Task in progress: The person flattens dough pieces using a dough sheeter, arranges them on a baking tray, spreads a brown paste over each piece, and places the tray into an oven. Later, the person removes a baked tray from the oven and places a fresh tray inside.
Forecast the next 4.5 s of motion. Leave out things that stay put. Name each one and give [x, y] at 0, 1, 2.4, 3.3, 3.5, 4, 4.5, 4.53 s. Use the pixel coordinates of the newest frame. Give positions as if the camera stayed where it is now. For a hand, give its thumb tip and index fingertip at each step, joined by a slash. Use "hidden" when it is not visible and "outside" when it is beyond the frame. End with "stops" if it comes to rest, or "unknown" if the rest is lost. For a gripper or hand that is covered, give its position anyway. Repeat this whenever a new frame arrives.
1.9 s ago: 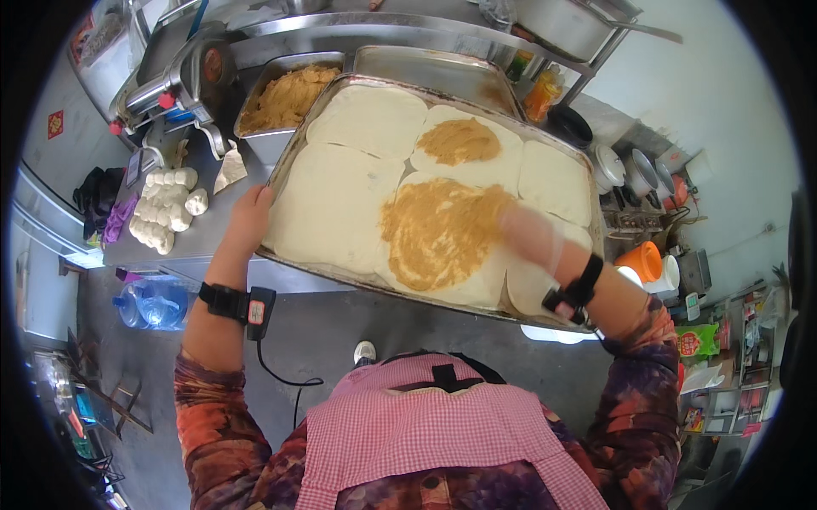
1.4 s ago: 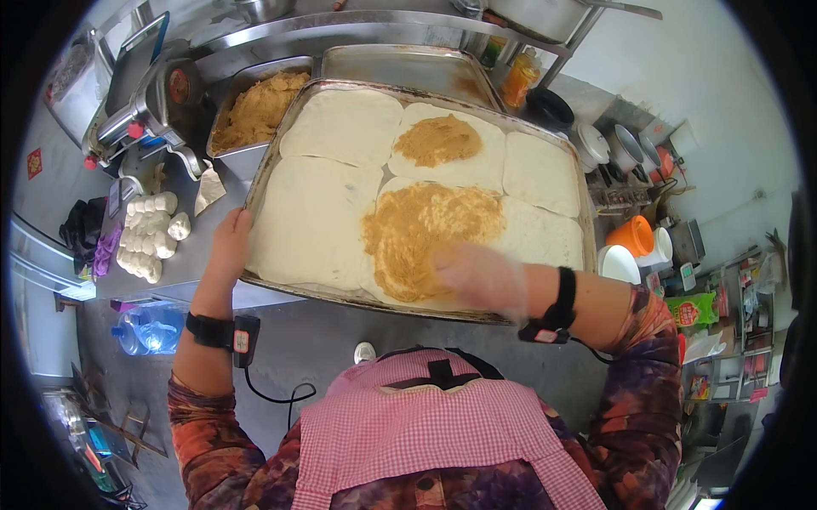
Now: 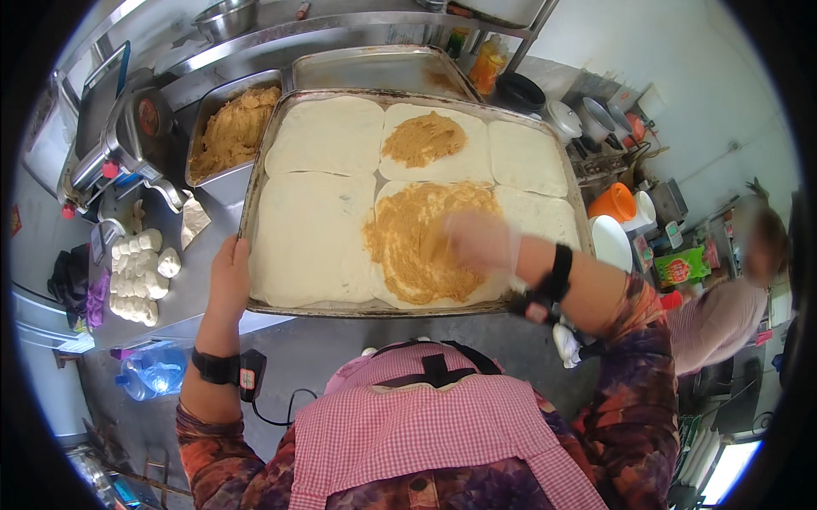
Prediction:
handful of brown paste: [438, 236] [487, 138] [544, 155] [507, 153] [530, 171] [538, 154] [492, 164] [484, 176]
left hand: [242, 240]/[248, 237] [233, 248]/[234, 244] [226, 249]/[228, 250] stops
right hand: [456, 231]/[446, 226] [490, 141]/[492, 137] [545, 156]/[544, 160] [514, 161]/[509, 157] [539, 175]/[538, 173] [524, 167]/[520, 161] [512, 169]/[507, 168] [509, 174]/[504, 173]

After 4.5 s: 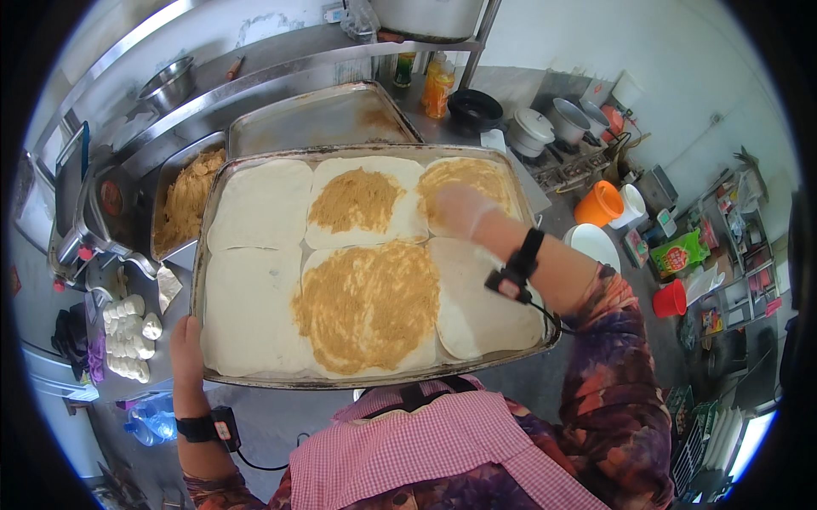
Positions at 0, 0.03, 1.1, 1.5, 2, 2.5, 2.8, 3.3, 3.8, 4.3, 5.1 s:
metal baking tray with flattened dough: [370, 251] [370, 251] [365, 248] [365, 241] [370, 244] [388, 266] [388, 266] [372, 265] [371, 267] [371, 262] [363, 257]
handful of brown paste: [434, 204] [427, 219] [368, 192] [444, 254] [456, 283] [464, 283] [461, 295] [448, 262] [486, 272] [517, 288] [446, 254]
left hand: [190, 318]/[197, 323] [189, 319]/[196, 323] [197, 315]/[204, 314] [200, 305]/[206, 302] [214, 286]/[203, 264] [517, 369]/[522, 359] [535, 384]/[545, 372] [430, 376]/[439, 353] [434, 377]/[431, 365] [437, 369]/[435, 361] [445, 359]/[444, 350]
right hand: [455, 207]/[452, 205] [453, 212]/[449, 211] [375, 199]/[378, 193] [433, 266]/[442, 263] [455, 299]/[447, 282] [448, 316]/[444, 294] [456, 317]/[447, 292] [445, 274]/[438, 267] [477, 285]/[470, 278] [514, 289]/[505, 288] [448, 272]/[438, 261]

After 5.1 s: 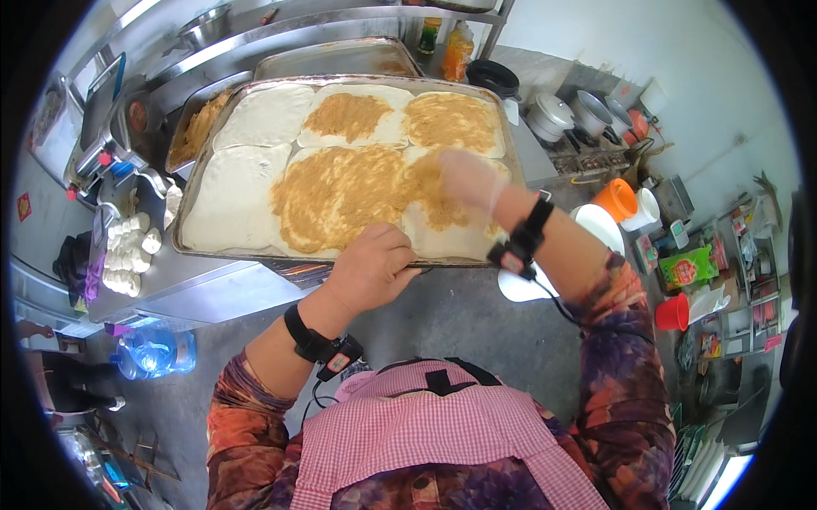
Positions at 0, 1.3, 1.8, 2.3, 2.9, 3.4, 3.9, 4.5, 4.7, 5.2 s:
metal baking tray with flattened dough: [347, 158] [345, 154] [339, 153] [348, 157] [346, 158] [345, 155] [344, 155] [344, 155] [333, 153] [304, 155]
handful of brown paste: [431, 176] [471, 237] [488, 233] [500, 175] [456, 192] [467, 135] [496, 145] [504, 155] [432, 120] [340, 123]
left hand: [414, 274]/[413, 261] [364, 273]/[365, 264] [360, 273]/[367, 263] [255, 266]/[250, 244] [247, 267]/[238, 258] stops
right hand: [431, 193]/[423, 183] [481, 233]/[468, 227] [493, 228]/[490, 226] [506, 185]/[497, 186] [442, 213]/[436, 204] [459, 141]/[465, 139] [495, 146]/[496, 143] [501, 165]/[498, 159] [428, 137]/[422, 121] [342, 133]/[334, 118]

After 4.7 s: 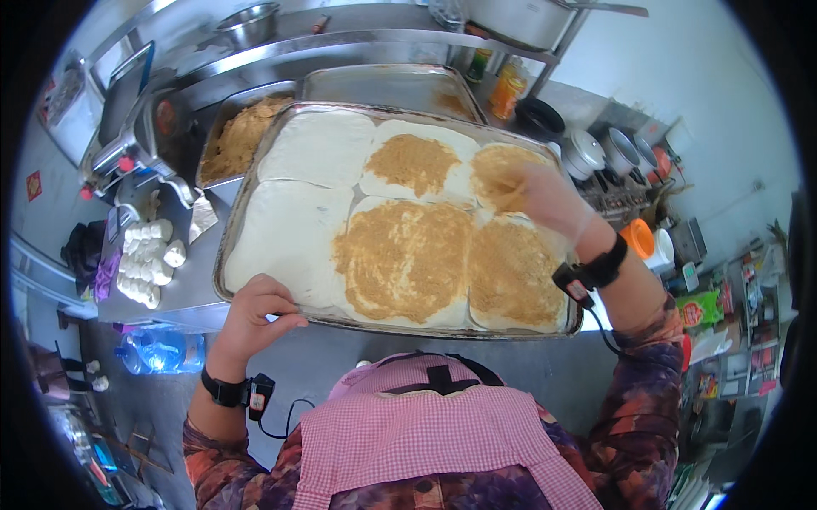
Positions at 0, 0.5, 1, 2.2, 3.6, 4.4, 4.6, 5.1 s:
metal baking tray with flattened dough: [403, 208] [374, 209] [355, 200] [347, 203] [357, 210] [362, 211] stops
handful of brown paste: [507, 186] [401, 165] [334, 132] [360, 148] [375, 151] [374, 190] [353, 159] [345, 201]
left hand: [304, 326]/[291, 316] [308, 324]/[295, 314] [243, 233]/[251, 212] [268, 234]/[278, 209] [267, 232]/[282, 213] stops
right hand: [501, 204]/[496, 184] [403, 176]/[394, 156] [326, 142]/[328, 141] [364, 147]/[365, 145] [361, 161]/[363, 164] [370, 187]/[369, 187] [354, 170]/[354, 165] [348, 194]/[353, 191]

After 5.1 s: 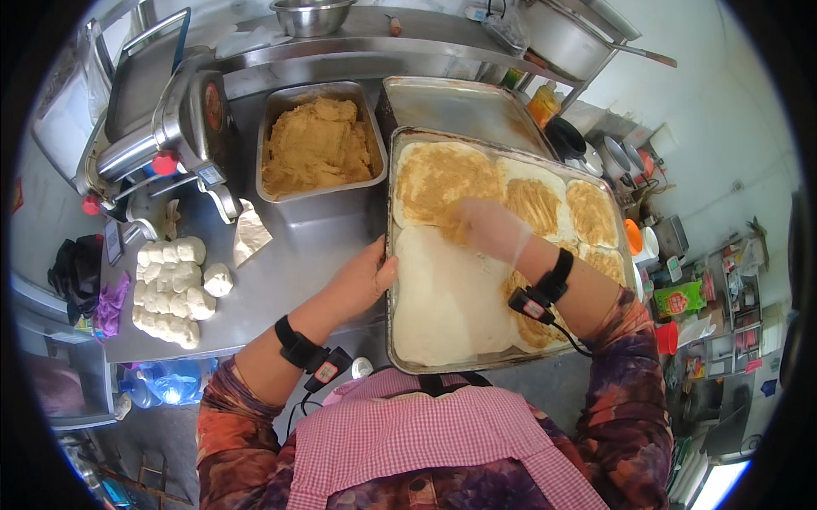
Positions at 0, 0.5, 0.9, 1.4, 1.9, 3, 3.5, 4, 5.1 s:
handful of brown paste: [454, 223] [499, 192] [424, 263] [484, 273] [465, 259] [474, 244] [448, 256] [489, 293] [525, 181]
left hand: [401, 260]/[397, 239] [390, 259]/[378, 238] [383, 288]/[379, 278] [380, 286]/[375, 275] [374, 285]/[372, 274] [371, 280]/[373, 272] [369, 281]/[369, 273] [368, 282]/[369, 276] [363, 289]/[367, 283]
right hand: [462, 217]/[460, 212] [511, 196]/[508, 190] [441, 268]/[422, 254] [493, 278]/[472, 276] [473, 273]/[461, 279] [493, 256]/[476, 245] [461, 279]/[452, 274] [507, 308]/[494, 299] [525, 190]/[519, 185]

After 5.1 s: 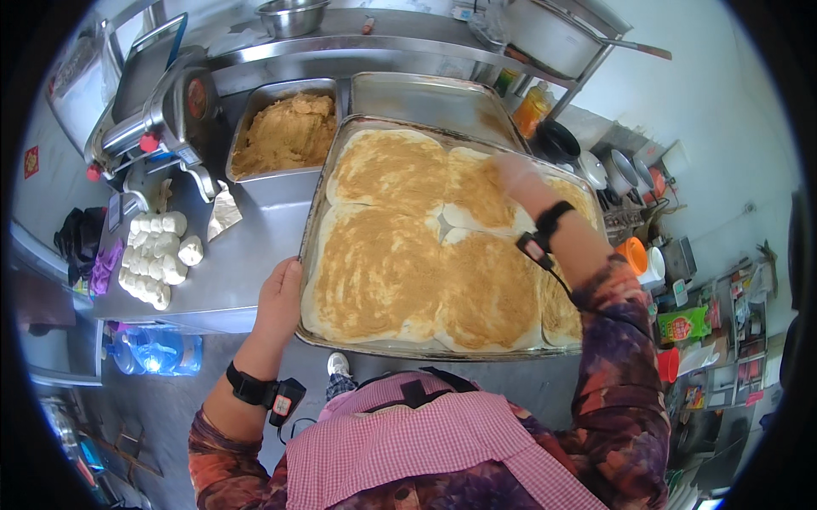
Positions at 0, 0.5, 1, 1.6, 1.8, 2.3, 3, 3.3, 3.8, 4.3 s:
handful of brown paste: [493, 176] [521, 194] [526, 210] [503, 215] [443, 213] [534, 202] [598, 218] [571, 223] [517, 292] [406, 290]
right hand: [491, 185]/[487, 180] [527, 193]/[525, 190] [531, 214]/[526, 209] [505, 218]/[505, 217] [457, 217]/[455, 213] [525, 213]/[526, 208] [596, 220]/[601, 219] [576, 223]/[580, 221] [524, 313]/[521, 307] [419, 298]/[414, 298]

